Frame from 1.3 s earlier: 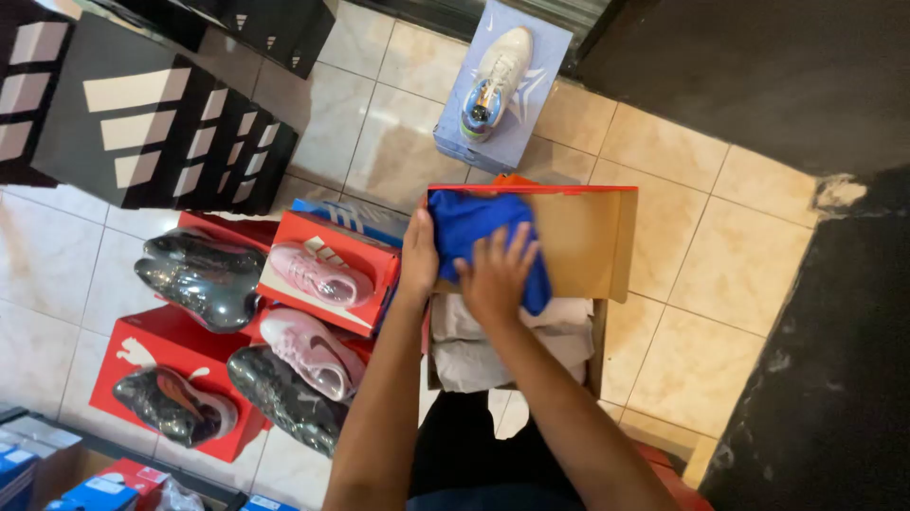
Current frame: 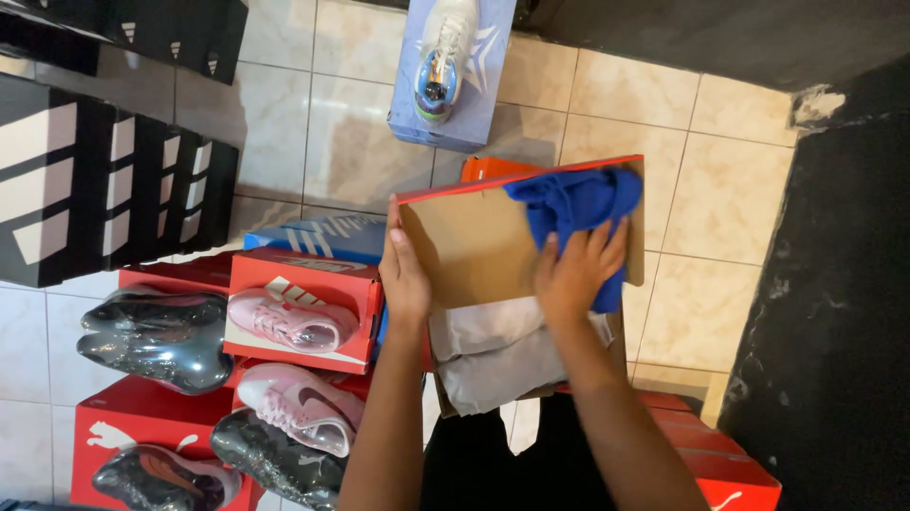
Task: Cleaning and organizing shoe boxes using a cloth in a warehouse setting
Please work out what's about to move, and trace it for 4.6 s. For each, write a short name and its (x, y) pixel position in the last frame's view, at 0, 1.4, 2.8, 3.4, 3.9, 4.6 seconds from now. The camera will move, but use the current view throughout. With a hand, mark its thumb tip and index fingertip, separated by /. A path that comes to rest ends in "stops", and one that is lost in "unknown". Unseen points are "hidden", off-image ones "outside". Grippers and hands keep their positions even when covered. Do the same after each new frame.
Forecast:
blue cloth: (580, 210) (662, 386) outside outside outside outside
red Puma shoe box: (518, 284) (542, 338) outside outside outside outside
left hand: (396, 226)/(394, 193) (456, 350)/(436, 323) outside/(734, 478) outside/(743, 475) outside/(763, 466) outside
right hand: (546, 239)/(575, 221) (636, 376)/(643, 342) outside outside outside outside

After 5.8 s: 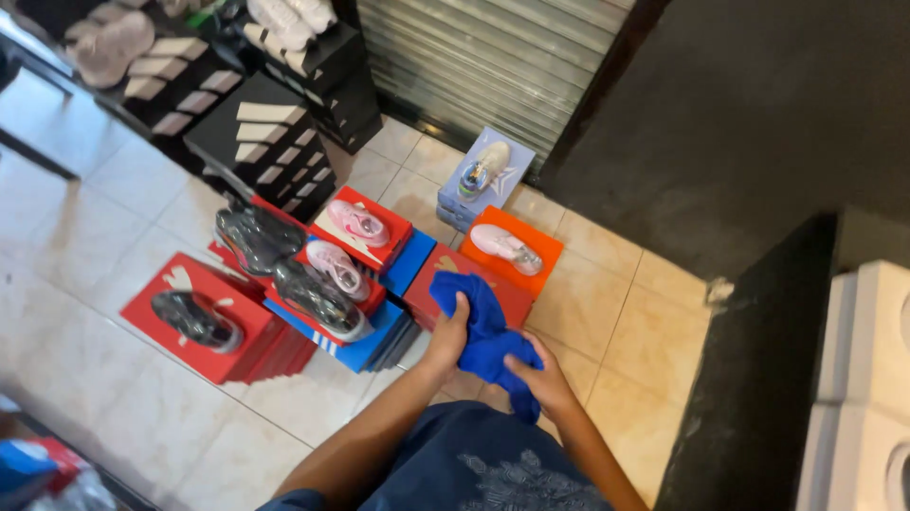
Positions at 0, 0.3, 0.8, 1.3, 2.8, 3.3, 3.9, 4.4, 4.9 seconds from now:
blue cloth: (488, 338) (521, 306) (494, 334) (312, 396) (193, 260) (174, 264) (264, 451) (163, 462) (259, 411)
plastic-wrapped black Puma sneaker: (196, 319) (196, 319) (196, 319) (196, 319) (198, 283) (199, 272) (273, 416) (241, 451) (258, 426)
left hand: (459, 296)/(474, 300) (493, 278)/(495, 278) (465, 333)/(435, 323) (254, 397)/(253, 391) (132, 252)/(140, 266) (99, 235)/(140, 222) (175, 413)/(224, 400) (172, 442)/(216, 421) (129, 443)/(181, 403)
right hand: (506, 362)/(509, 332) (565, 303)/(552, 291) (545, 316)/(526, 304) (363, 376)/(357, 360) (173, 267)/(199, 264) (139, 288)/(170, 274) (217, 452)/(267, 437) (135, 466)/(197, 474) (212, 438)/(265, 419)

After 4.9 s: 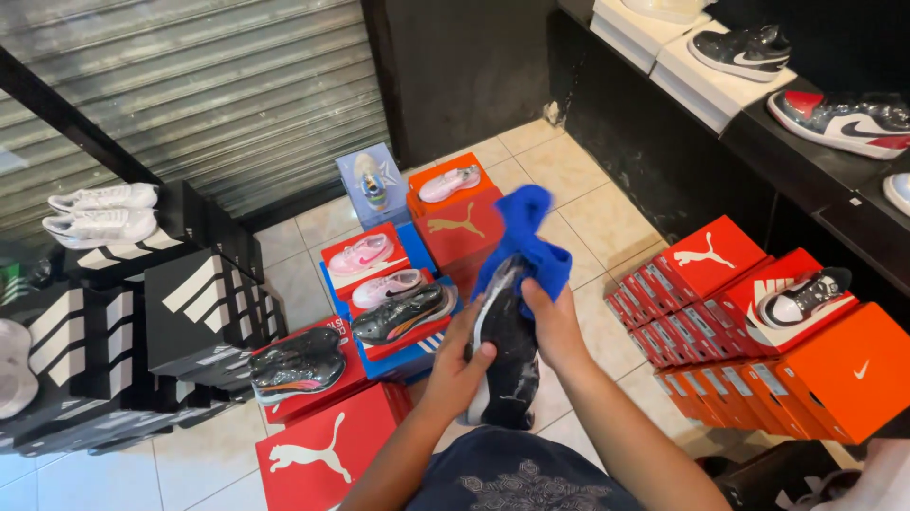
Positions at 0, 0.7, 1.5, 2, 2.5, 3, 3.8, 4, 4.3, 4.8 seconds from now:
blue cloth: (526, 241) (511, 242) (444, 350) (476, 305) (455, 360) (525, 326) (523, 312) (526, 264) (502, 352) (553, 308)
plastic-wrapped black Puma sneaker: (505, 345) (491, 347) (368, 302) (413, 336) (386, 311) (402, 342) (434, 337) (464, 352) (417, 307) (490, 368)
left hand: (494, 344)/(486, 301) (469, 343)/(475, 308) (373, 331)/(372, 306) (386, 328)/(405, 308) (404, 335)/(397, 301) (391, 330)/(404, 299) (431, 345)/(449, 318) (472, 370)/(471, 314) (418, 344)/(421, 307) (377, 384)/(452, 311)
right hand: (525, 281)/(529, 252) (522, 284)/(512, 272) (455, 402)/(444, 367) (492, 365)/(474, 332) (468, 410)/(452, 371) (552, 355)/(508, 333) (509, 374)/(502, 321) (541, 333)/(531, 295) (494, 393)/(495, 351) (562, 333)/(537, 325)

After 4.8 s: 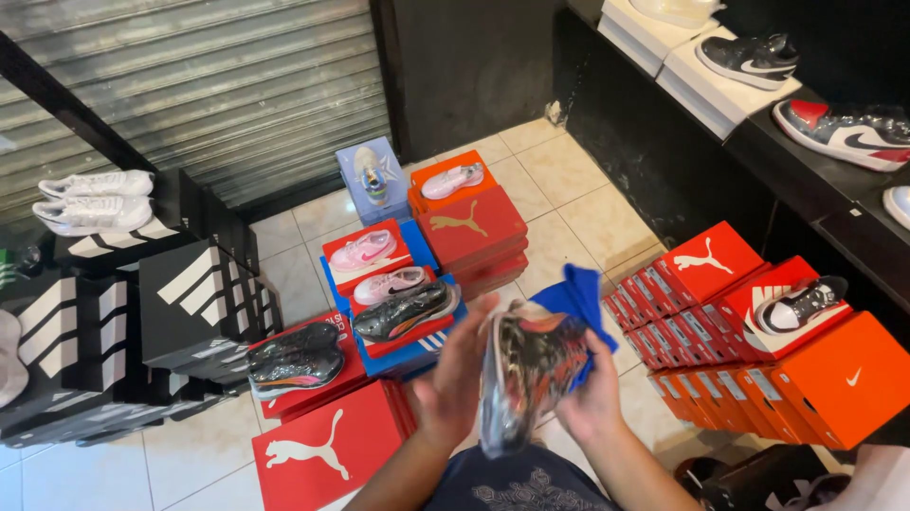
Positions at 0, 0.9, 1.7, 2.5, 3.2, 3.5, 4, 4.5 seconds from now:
blue cloth: (577, 309) (507, 360) (551, 324) (747, 307) (772, 253) (798, 248) (801, 249) (782, 229)
plastic-wrapped black Puma sneaker: (526, 372) (455, 324) (491, 349) (694, 297) (707, 262) (708, 270) (734, 265) (712, 267)
left hand: (419, 389)/(490, 314) (415, 330)/(416, 296) (463, 334)/(475, 308) (752, 279)/(742, 261) (761, 244)/(732, 240) (754, 259)/(730, 253) (755, 262)/(767, 234) (724, 242)/(728, 238)
right hand: (587, 335)/(561, 326) (490, 406)/(496, 381) (530, 359)/(554, 334) (730, 316)/(745, 308) (767, 253)/(773, 253) (793, 246)/(797, 248) (796, 247)/(802, 250) (787, 231)/(781, 229)

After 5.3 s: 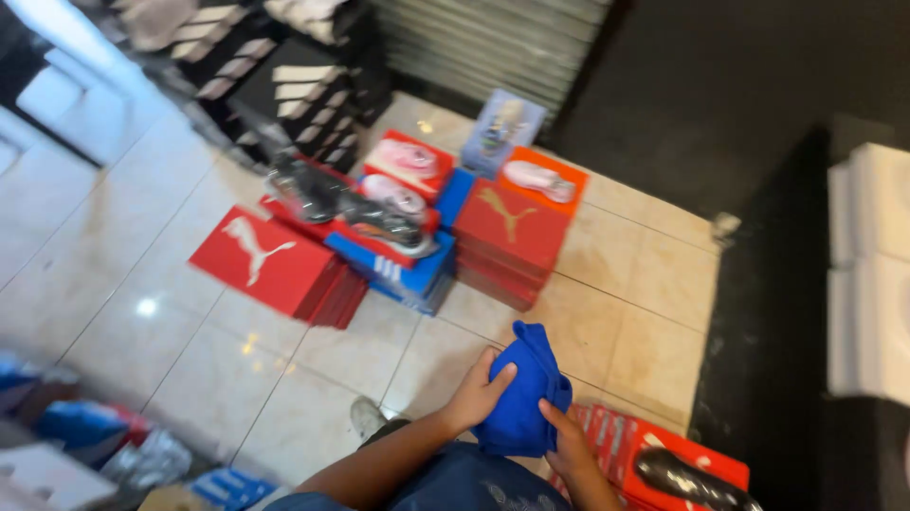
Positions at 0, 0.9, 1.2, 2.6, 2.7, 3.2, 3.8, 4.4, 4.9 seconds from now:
blue cloth: (522, 395) (297, 269) (266, 218) (304, 195) (293, 192) (324, 206) (308, 193) (325, 227) (328, 204)
left hand: (510, 369)/(509, 365) (266, 283)/(269, 283) (224, 278)/(228, 282) (253, 214)/(249, 217) stops
right hand: (543, 406)/(536, 385) (300, 267)/(311, 256) (265, 226)/(273, 212) (292, 188)/(311, 199) (284, 185)/(299, 199) (321, 201)/(333, 216) (297, 186)/(320, 198) (313, 242)/(313, 223) (332, 206)/(344, 210)

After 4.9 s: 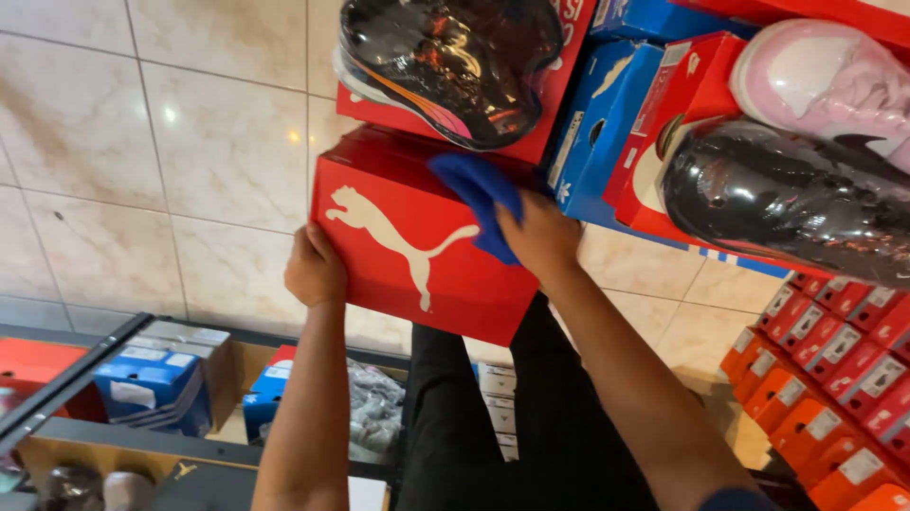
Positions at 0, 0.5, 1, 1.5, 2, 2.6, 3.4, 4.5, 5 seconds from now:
blue cloth: (481, 199) (509, 284) (528, 332) (545, 327) (271, 292) (276, 299) (231, 336) (313, 247) (363, 365)
left hand: (312, 226)/(316, 233) (315, 229)/(320, 234) (318, 223)/(322, 233) (316, 225)/(320, 234) (319, 239)/(318, 240) (325, 258)/(321, 250) (237, 373)/(234, 348) (311, 260)/(327, 259) (345, 362)/(364, 351)
right hand: (498, 212)/(515, 208) (498, 300)/(555, 279) (514, 327)/(527, 324) (535, 316)/(531, 313) (371, 361)/(350, 345) (311, 363)/(306, 353) (391, 381)/(396, 344) (447, 338)/(487, 261) (378, 303)/(388, 239)

